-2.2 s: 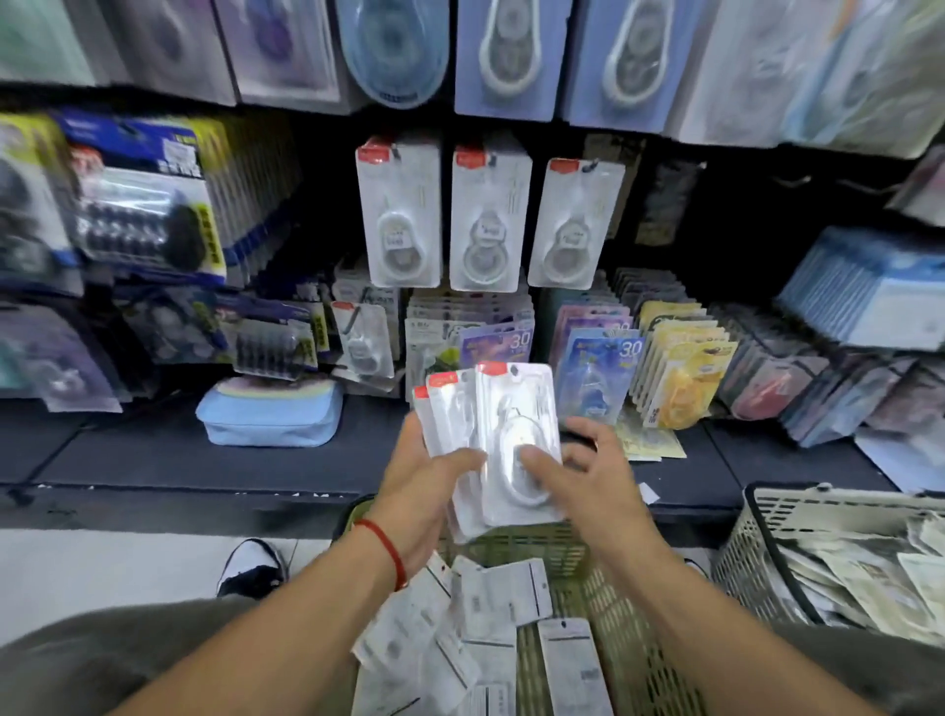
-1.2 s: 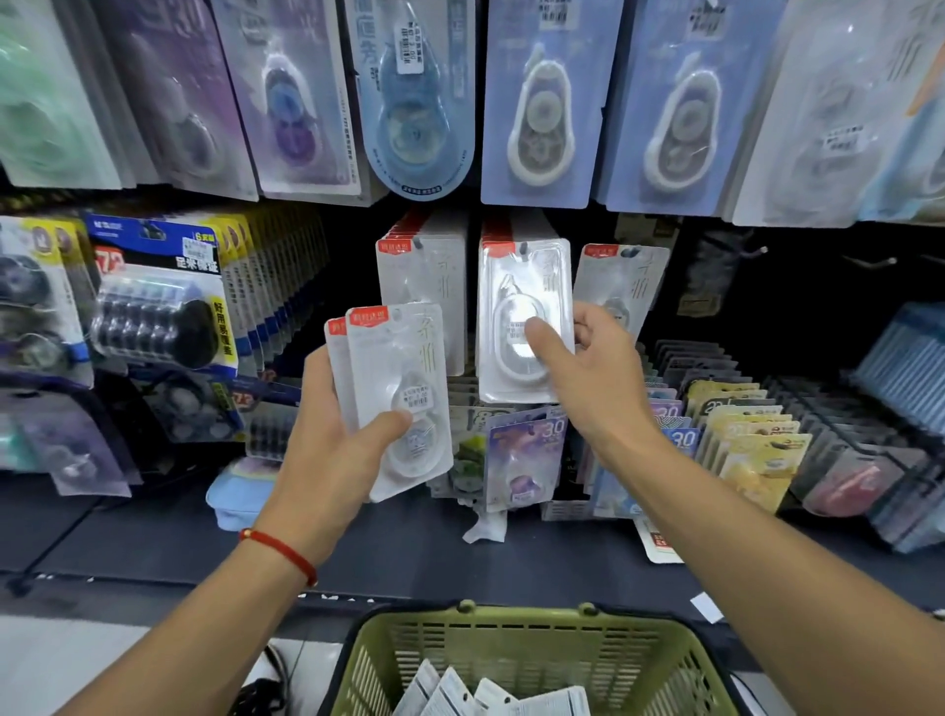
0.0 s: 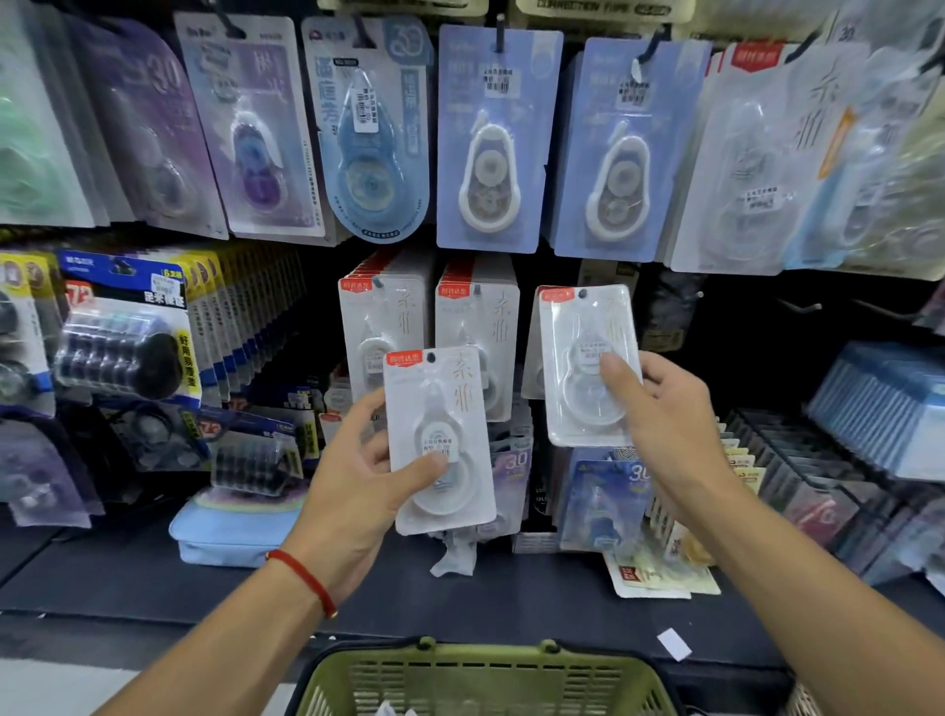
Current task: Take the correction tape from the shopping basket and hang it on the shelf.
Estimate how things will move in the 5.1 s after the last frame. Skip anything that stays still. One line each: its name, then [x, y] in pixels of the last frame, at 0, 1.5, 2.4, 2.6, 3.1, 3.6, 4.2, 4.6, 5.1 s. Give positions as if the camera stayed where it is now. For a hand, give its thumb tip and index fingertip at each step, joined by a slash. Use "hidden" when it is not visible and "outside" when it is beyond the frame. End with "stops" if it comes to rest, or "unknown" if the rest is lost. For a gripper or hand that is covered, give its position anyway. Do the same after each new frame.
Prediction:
white correction tape pack: [439, 438] [565, 373] stops
left hand: [449, 467]/[414, 394] [458, 533]/[480, 479] outside outside outside outside outside outside outside/[440, 680]
right hand: [607, 351]/[595, 356] [581, 468]/[593, 448] outside outside outside outside outside outside [576, 688]/[563, 677]

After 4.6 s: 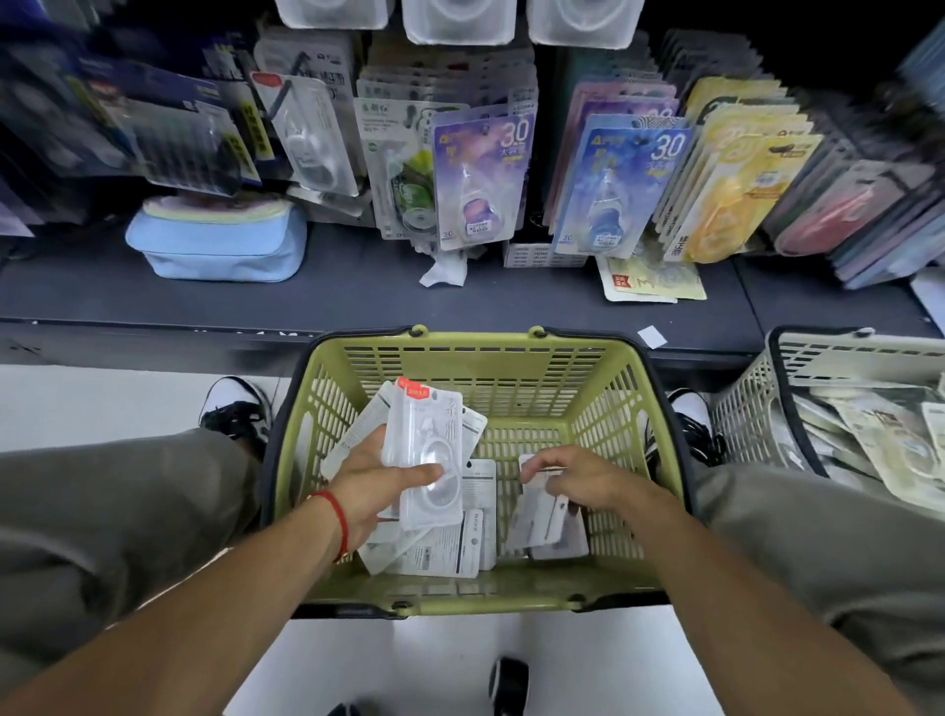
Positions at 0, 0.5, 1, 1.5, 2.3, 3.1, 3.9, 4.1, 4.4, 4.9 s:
white correction tape pack: [537, 514] [525, 349] [564, 134] outside outside outside outside outside outside hidden
white correction tape pack: [430, 455] [421, 371] [473, 90] outside outside outside outside outside outside outside
white correction tape pack: [394, 435] [367, 351] [426, 48] outside outside outside outside outside outside outside
left hand: [446, 467]/[431, 425] [442, 393]/[431, 345] [513, 159]/[501, 96] [473, 26]/outside outside outside [449, 44]/outside [431, 68]/outside [430, 72]/outside [510, 54]/outside
right hand: [550, 489]/[523, 485] [566, 339]/[554, 330] [607, 63]/[593, 84] outside outside outside outside outside outside [534, 45]/[535, 32]

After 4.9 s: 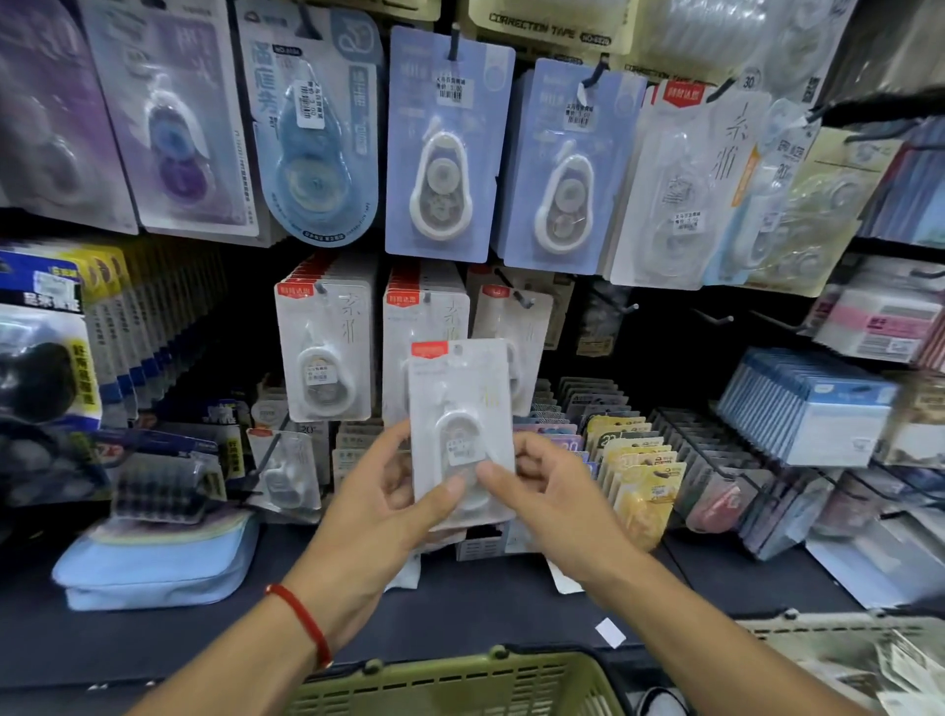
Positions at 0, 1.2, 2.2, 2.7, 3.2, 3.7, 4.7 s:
white correction tape pack: [461, 431] [506, 329] [493, 304] stops
left hand: [468, 488]/[444, 418] [420, 469]/[454, 383] outside outside outside outside outside
right hand: [481, 462]/[480, 449] [493, 405]/[484, 354] outside outside outside outside outside

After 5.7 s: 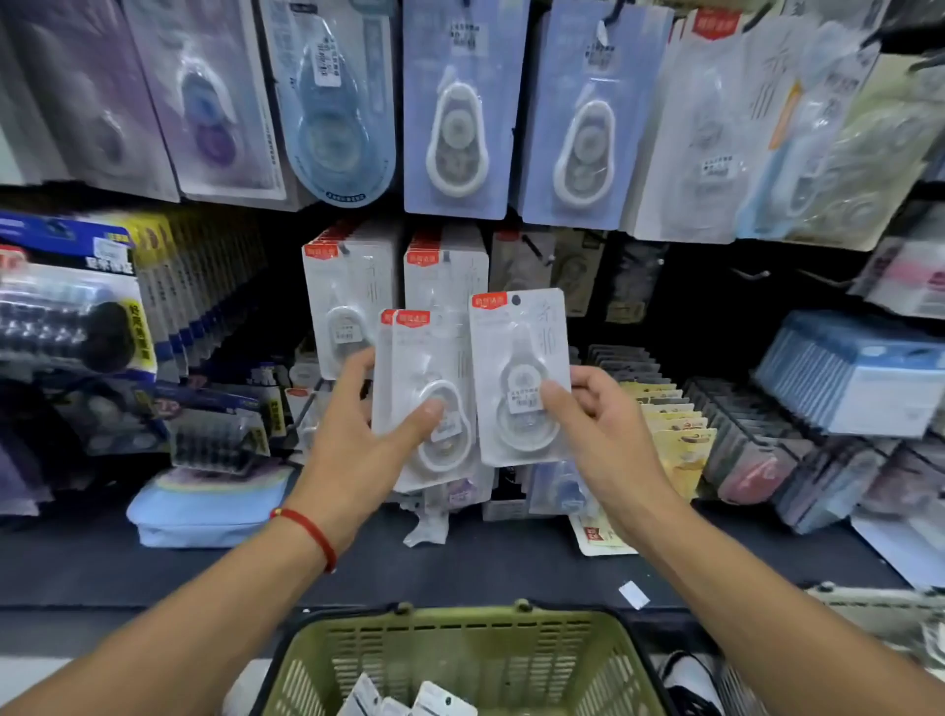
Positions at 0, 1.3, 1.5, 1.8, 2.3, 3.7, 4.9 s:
white correction tape pack: [521, 376] [501, 297] [501, 297] [501, 297] hidden hidden hidden
white correction tape pack: [433, 396] [524, 351] [559, 325] [561, 326] [541, 313] hidden hidden
white correction tape pack: [382, 376] [404, 395] [398, 393] [406, 394] [420, 375] [514, 282] hidden
left hand: [442, 400]/[403, 346] [430, 437]/[397, 374] [411, 440]/[389, 371] [406, 440]/[385, 376] [422, 427]/[398, 372] [431, 434]/[462, 349] outside
right hand: [545, 382]/[541, 380] [519, 371]/[534, 359] [559, 338]/[567, 330] [563, 333]/[569, 324] [545, 357]/[577, 333] [516, 358]/[507, 309] outside

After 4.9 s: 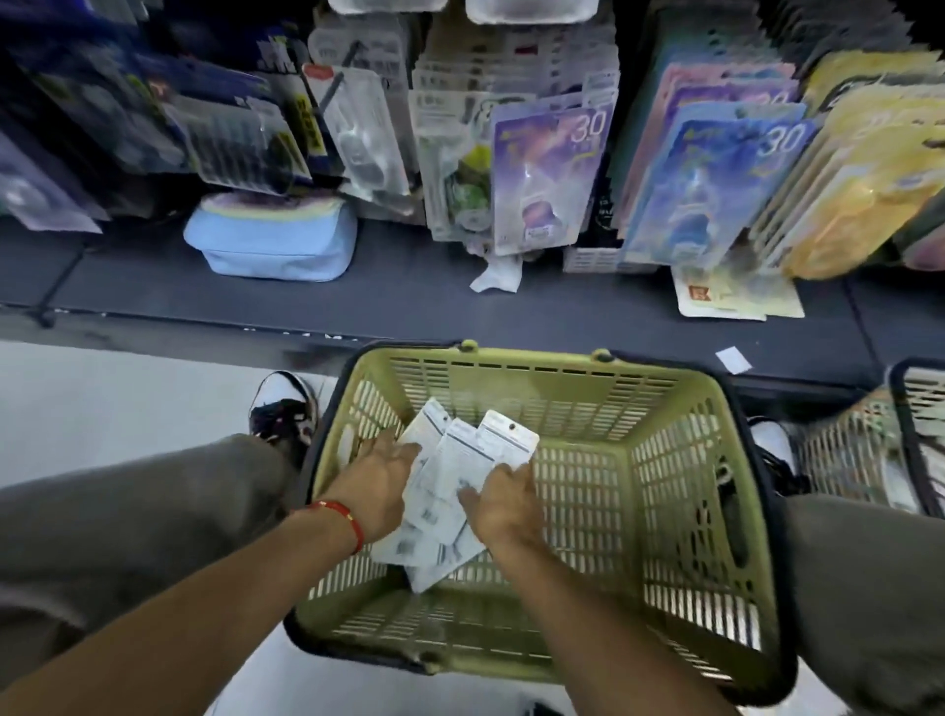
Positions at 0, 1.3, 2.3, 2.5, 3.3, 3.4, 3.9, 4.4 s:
white correction tape pack: [499, 450] [463, 485] [478, 399] hidden hidden hidden hidden hidden
white correction tape pack: [450, 480] [445, 453] [477, 327] [485, 193] outside outside outside outside
white correction tape pack: [418, 443] [405, 442] [439, 303] [437, 198] outside outside outside [470, 65]
left hand: [382, 491]/[411, 442] [434, 476]/[427, 435] [471, 344]/[467, 295] [479, 215]/[472, 143] outside outside outside [475, 48]/outside
right hand: [460, 485]/[497, 474] [501, 439]/[481, 433] [542, 315]/[548, 258] [582, 154]/[590, 157] outside outside outside/[588, 8] outside

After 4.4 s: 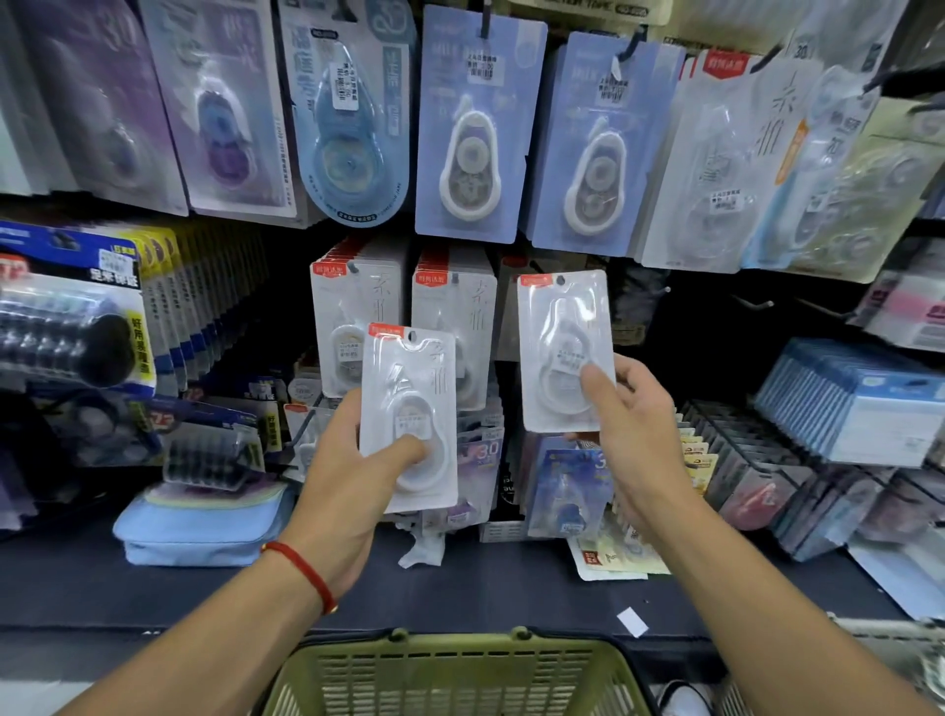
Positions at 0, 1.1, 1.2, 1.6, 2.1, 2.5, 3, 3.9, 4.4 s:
white correction tape pack: [565, 351] [504, 338] [504, 338] [504, 338] hidden hidden hidden hidden hidden
white correction tape pack: [409, 418] [551, 355] [558, 353] [553, 353] [537, 311] [533, 336] stops
left hand: [421, 449]/[412, 391] [448, 477]/[461, 396] [440, 471]/[462, 395] [439, 452]/[467, 378] [433, 463]/[471, 381] [360, 563]/[404, 511] outside outside outside
right hand: [587, 364]/[583, 359] [579, 373]/[586, 365] [588, 368]/[594, 362] [572, 379]/[583, 365] [522, 392]/[518, 342] [492, 468]/[479, 458] outside outside outside

